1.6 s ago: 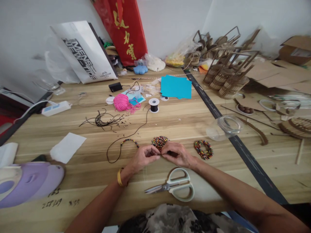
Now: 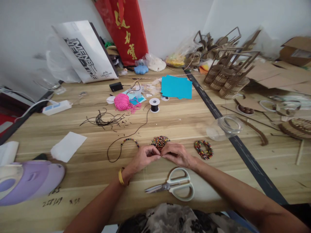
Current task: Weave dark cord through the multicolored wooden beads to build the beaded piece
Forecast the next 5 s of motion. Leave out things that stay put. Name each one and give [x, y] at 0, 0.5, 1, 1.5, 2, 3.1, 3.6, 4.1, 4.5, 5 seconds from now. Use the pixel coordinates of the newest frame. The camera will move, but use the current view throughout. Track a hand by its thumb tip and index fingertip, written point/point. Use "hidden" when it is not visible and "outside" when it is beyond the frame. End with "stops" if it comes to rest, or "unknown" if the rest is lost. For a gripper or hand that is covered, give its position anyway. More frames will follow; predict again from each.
left hand: [162, 158]/[159, 157] [161, 159]/[159, 156] [148, 157]/[153, 157] [158, 156]/[157, 155] [160, 160]/[161, 158] [157, 151]/[155, 153] [153, 146]/[151, 149] [150, 143]/[148, 147] [145, 143]/[144, 145] [157, 152]/[156, 154]
right hand: [163, 157]/[162, 158] [165, 157]/[162, 157] [166, 155]/[164, 156] [164, 156]/[163, 156] [164, 157]/[162, 156] [170, 142]/[166, 142] [168, 144]/[166, 142] [166, 147]/[164, 144] [166, 146]/[164, 145] [166, 149]/[164, 148]

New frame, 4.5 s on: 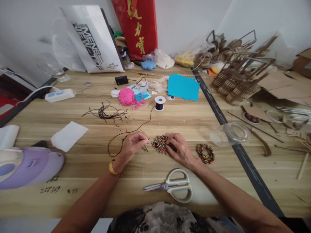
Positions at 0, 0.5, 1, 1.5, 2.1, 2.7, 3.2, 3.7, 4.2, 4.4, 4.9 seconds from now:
left hand: [148, 141]/[147, 143] [159, 152]/[157, 153] [160, 152]/[159, 154] [161, 154]/[160, 155] [160, 155]/[160, 156] [161, 155]/[161, 156] [161, 154]/[162, 155] [161, 154]/[161, 155] [163, 158]/[163, 156] [162, 156]/[163, 156] [161, 155]/[162, 157]
right hand: [168, 146]/[166, 145] [168, 149]/[167, 148] [166, 152]/[164, 152] [166, 154]/[163, 153] [165, 155]/[162, 154] [164, 155]/[163, 154] [164, 155]/[163, 155] [165, 156]/[164, 155] [166, 157]/[164, 155] [166, 156]/[164, 156] [168, 154]/[165, 152]

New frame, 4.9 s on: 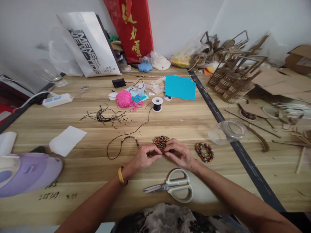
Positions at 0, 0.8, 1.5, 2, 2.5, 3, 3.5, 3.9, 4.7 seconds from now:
right hand: [167, 154]/[164, 152] [169, 146]/[167, 144] [167, 147]/[166, 146] [166, 153]/[164, 153] [165, 155]/[163, 155] stops

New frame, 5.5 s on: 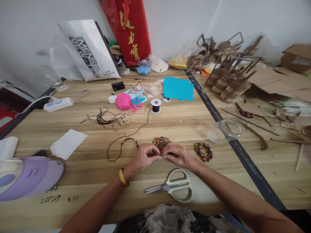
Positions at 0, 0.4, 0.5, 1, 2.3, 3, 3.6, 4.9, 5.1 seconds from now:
dark cord strung with multicolored beads: [131, 138] [131, 139] [131, 139] [132, 139] [134, 138] [133, 140] [136, 141] [145, 149] [148, 154]
left hand: [161, 157]/[160, 156] [163, 160]/[161, 158] [163, 160]/[161, 159] [159, 157]/[161, 155] [162, 158]/[161, 155] [111, 150]/[109, 150] [116, 139]/[113, 140] [144, 134]/[143, 139] [144, 139]/[145, 149]
right hand: [164, 158]/[162, 158] [164, 159]/[162, 159] [164, 160]/[162, 160] [166, 156]/[164, 156] [164, 157]/[162, 157] [165, 160]/[164, 162] [163, 162]/[162, 163] [143, 148]/[144, 156] [147, 144]/[146, 151]

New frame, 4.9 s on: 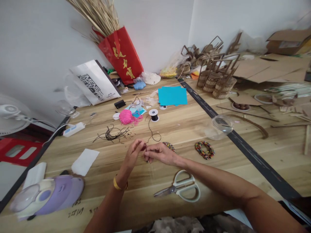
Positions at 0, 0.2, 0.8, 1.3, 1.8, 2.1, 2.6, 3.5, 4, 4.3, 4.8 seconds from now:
dark cord strung with multicolored beads: [147, 155] [150, 159] [149, 162] [150, 163] [148, 161] [148, 161] [148, 160] [151, 158] [150, 159] [147, 160] [145, 163]
left hand: [145, 143]/[146, 147] [145, 147]/[149, 155] [151, 153]/[149, 158] [152, 154]/[150, 159] [149, 154]/[147, 157] [150, 153]/[147, 155] [148, 152]/[147, 156] [149, 155]/[147, 160] [150, 155]/[150, 159] stops
right hand: [144, 154]/[147, 161] [147, 150]/[149, 156] [149, 145]/[152, 152] [149, 145]/[152, 150] [150, 146]/[149, 141] [149, 149]/[149, 149] [150, 150]/[151, 148] [147, 153]/[149, 154] [147, 152]/[151, 154] [149, 147]/[152, 148] [150, 147]/[153, 147]

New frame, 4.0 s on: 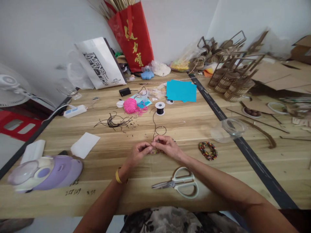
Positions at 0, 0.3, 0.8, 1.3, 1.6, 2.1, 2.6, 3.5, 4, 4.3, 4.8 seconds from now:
dark cord strung with multicolored beads: [153, 151] [150, 152] [147, 155] [150, 159] [150, 161] [154, 163] stops
left hand: [154, 148]/[152, 152] [152, 147]/[151, 152] [152, 147]/[151, 151] [157, 152]/[155, 155] [158, 153]/[157, 156] [160, 154]/[159, 157] [160, 154]/[159, 157] [160, 156]/[158, 158] [161, 157]/[159, 160] [161, 158]/[160, 162] [161, 158]/[158, 162]
right hand: [152, 144]/[155, 147] [155, 139]/[157, 141] [155, 139]/[157, 140] [157, 145]/[159, 146] [161, 153]/[164, 149] [161, 153]/[163, 156] [160, 157]/[161, 156] [160, 154]/[163, 157] [160, 155]/[163, 158] [160, 157]/[163, 159] [161, 160]/[158, 156]

